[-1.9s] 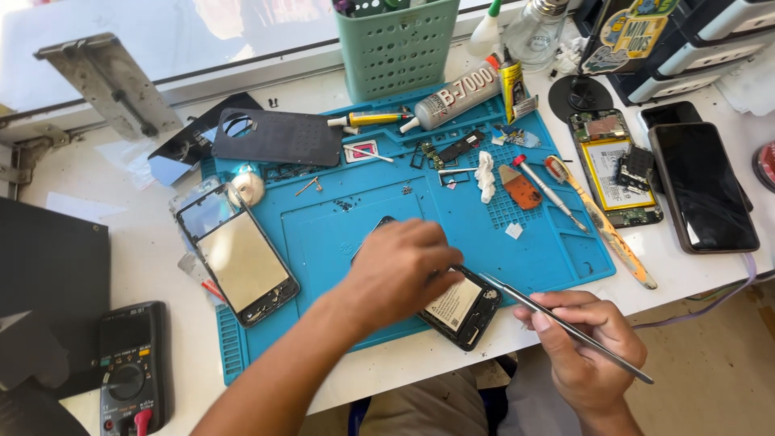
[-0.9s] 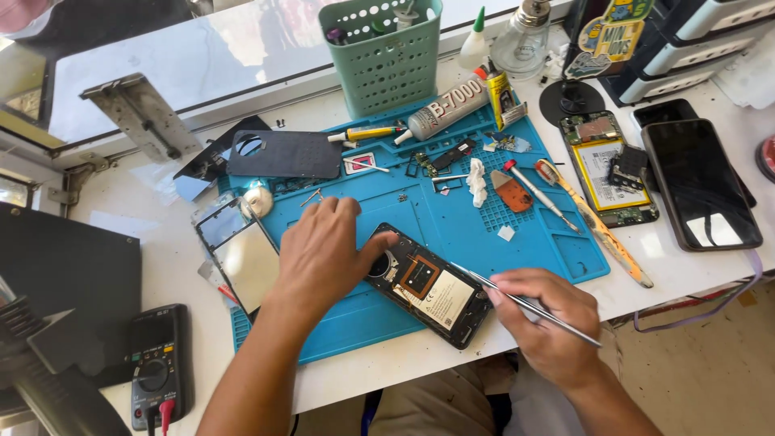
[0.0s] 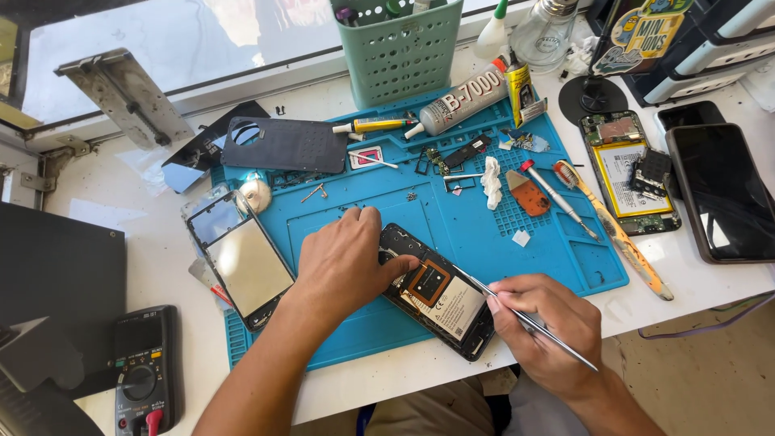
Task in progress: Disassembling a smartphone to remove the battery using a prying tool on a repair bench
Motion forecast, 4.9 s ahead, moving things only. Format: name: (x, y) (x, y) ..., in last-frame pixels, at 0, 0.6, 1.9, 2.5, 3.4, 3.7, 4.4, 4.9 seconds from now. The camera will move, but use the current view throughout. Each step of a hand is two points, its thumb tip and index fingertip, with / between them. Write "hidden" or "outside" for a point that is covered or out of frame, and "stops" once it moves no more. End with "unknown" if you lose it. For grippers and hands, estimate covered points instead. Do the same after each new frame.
metal tweezers: (526, 319) (533, 331) (534, 328) (537, 335) (473, 286) (518, 318) (466, 279) (482, 288)
right hand: (489, 303)/(502, 303) (497, 309)/(507, 311) (496, 309)/(506, 315) (503, 315)/(515, 326) (446, 274)/(453, 283) (483, 301)/(493, 306) (439, 268)/(448, 280) (454, 278)/(461, 280)

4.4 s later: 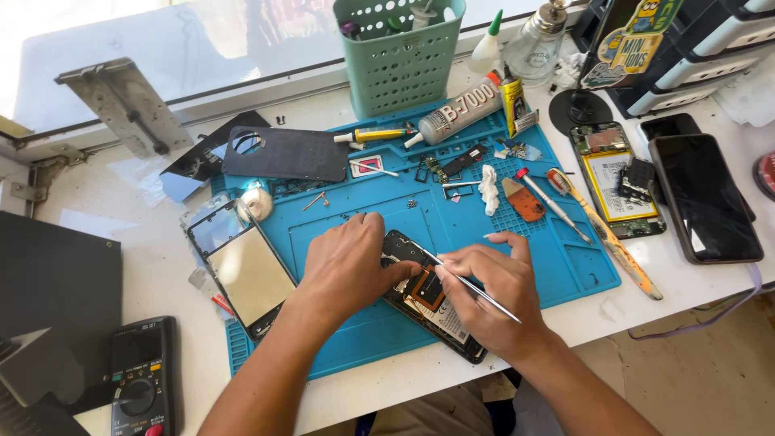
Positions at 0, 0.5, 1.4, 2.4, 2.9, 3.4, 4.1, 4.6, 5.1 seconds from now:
metal tweezers: (466, 282) (482, 291) (492, 285) (489, 281) (484, 281) (481, 276) (484, 271) (493, 270) (600, 283)
opened black smartphone with white battery: (432, 296) (437, 294) (437, 295) (437, 294) (440, 297) (439, 299) (436, 297) (450, 305) (445, 295)
left hand: (418, 267)/(374, 248) (419, 268)/(376, 246) (420, 267)/(375, 248) (420, 267)/(375, 247) (414, 245)/(414, 246) (412, 241)/(403, 245) (411, 246)/(397, 249) (441, 272)/(435, 269) unknown
right hand: (440, 272)/(449, 283) (454, 282)/(461, 283) (459, 275)/(470, 277) (457, 276)/(465, 270) (459, 270)/(465, 269) (470, 268)/(474, 264) (475, 264)/(478, 259) (487, 260)/(489, 255) (594, 290)/(628, 274)

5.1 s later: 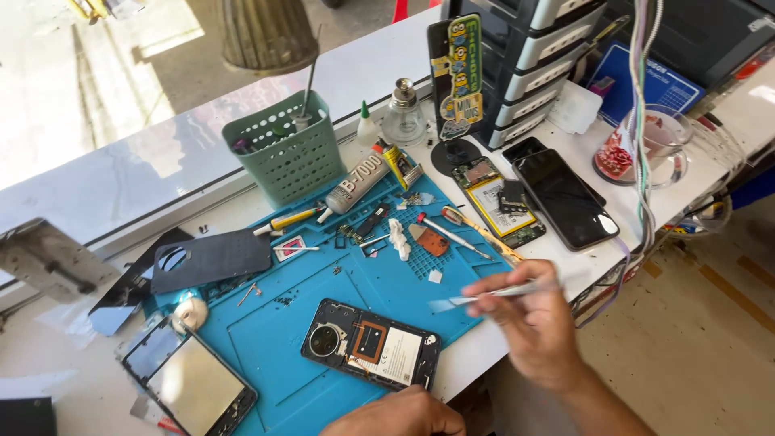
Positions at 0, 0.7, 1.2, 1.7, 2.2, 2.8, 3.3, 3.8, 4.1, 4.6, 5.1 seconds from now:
metal tweezers: (499, 293) (458, 300) (466, 306) (466, 306) (466, 306) (466, 306) (461, 303) (495, 273) (505, 292) (405, 310) (396, 307)
opened black smartphone with white battery: (371, 345) (376, 349) (380, 351) (379, 351) (380, 351) (378, 351) (377, 352) (380, 351) (352, 355) (363, 354) (365, 351)
right hand: (484, 301)/(506, 280) (455, 303)/(458, 288) (515, 228)/(515, 209) (473, 217)/(501, 197) (468, 210)/(471, 181) (473, 207)/(482, 179) (460, 319)/(466, 299) (491, 291)/(495, 292) (472, 309)/(472, 295) (368, 315)/(375, 308) (361, 308)/(368, 305)

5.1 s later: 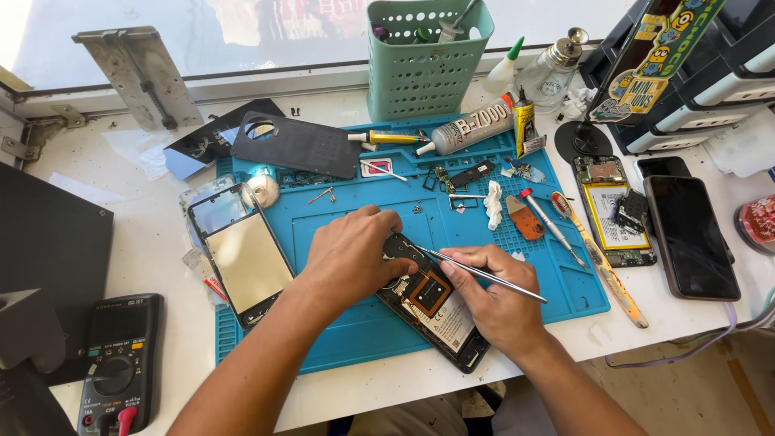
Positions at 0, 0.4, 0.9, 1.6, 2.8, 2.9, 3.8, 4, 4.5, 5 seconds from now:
metal tweezers: (481, 274) (470, 280) (467, 267) (474, 273) (472, 270) (467, 273) (479, 277) (480, 275) (475, 276) (483, 258)
right hand: (446, 260)/(452, 260) (437, 260)/(447, 269) (432, 252)/(442, 261) (440, 256)/(453, 268) (440, 253)/(447, 262) (440, 257)/(448, 267) (447, 260)/(457, 270) (448, 258)/(457, 270) (444, 258)/(453, 269) (448, 248)/(454, 255)

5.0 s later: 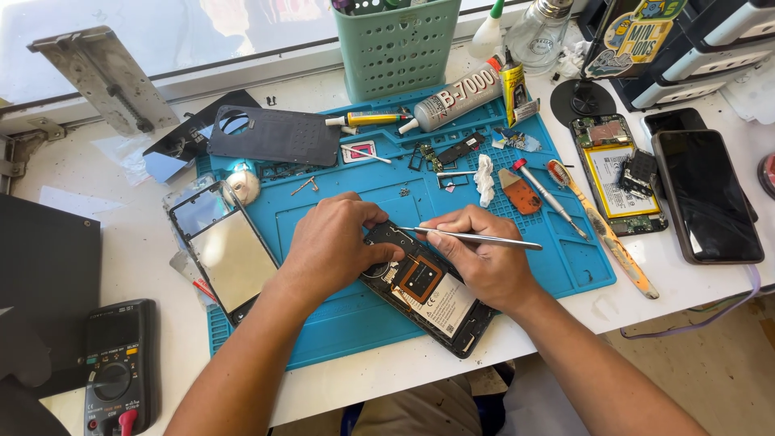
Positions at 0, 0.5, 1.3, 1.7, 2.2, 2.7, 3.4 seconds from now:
metal tweezers: (470, 237) (461, 251) (449, 259) (464, 261) (469, 265) stops
left hand: (396, 255)/(383, 221) (395, 254)/(382, 221) (390, 236)/(387, 221) (394, 225)/(388, 229) (390, 225)/(379, 228) (383, 220)/(380, 227) (389, 227)/(385, 226)
right hand: (432, 230)/(439, 237) (426, 239)/(437, 249) (416, 244)/(425, 253) (424, 241)/(432, 249) (433, 245)/(442, 255) (435, 244)/(443, 251) (438, 249)/(445, 251)

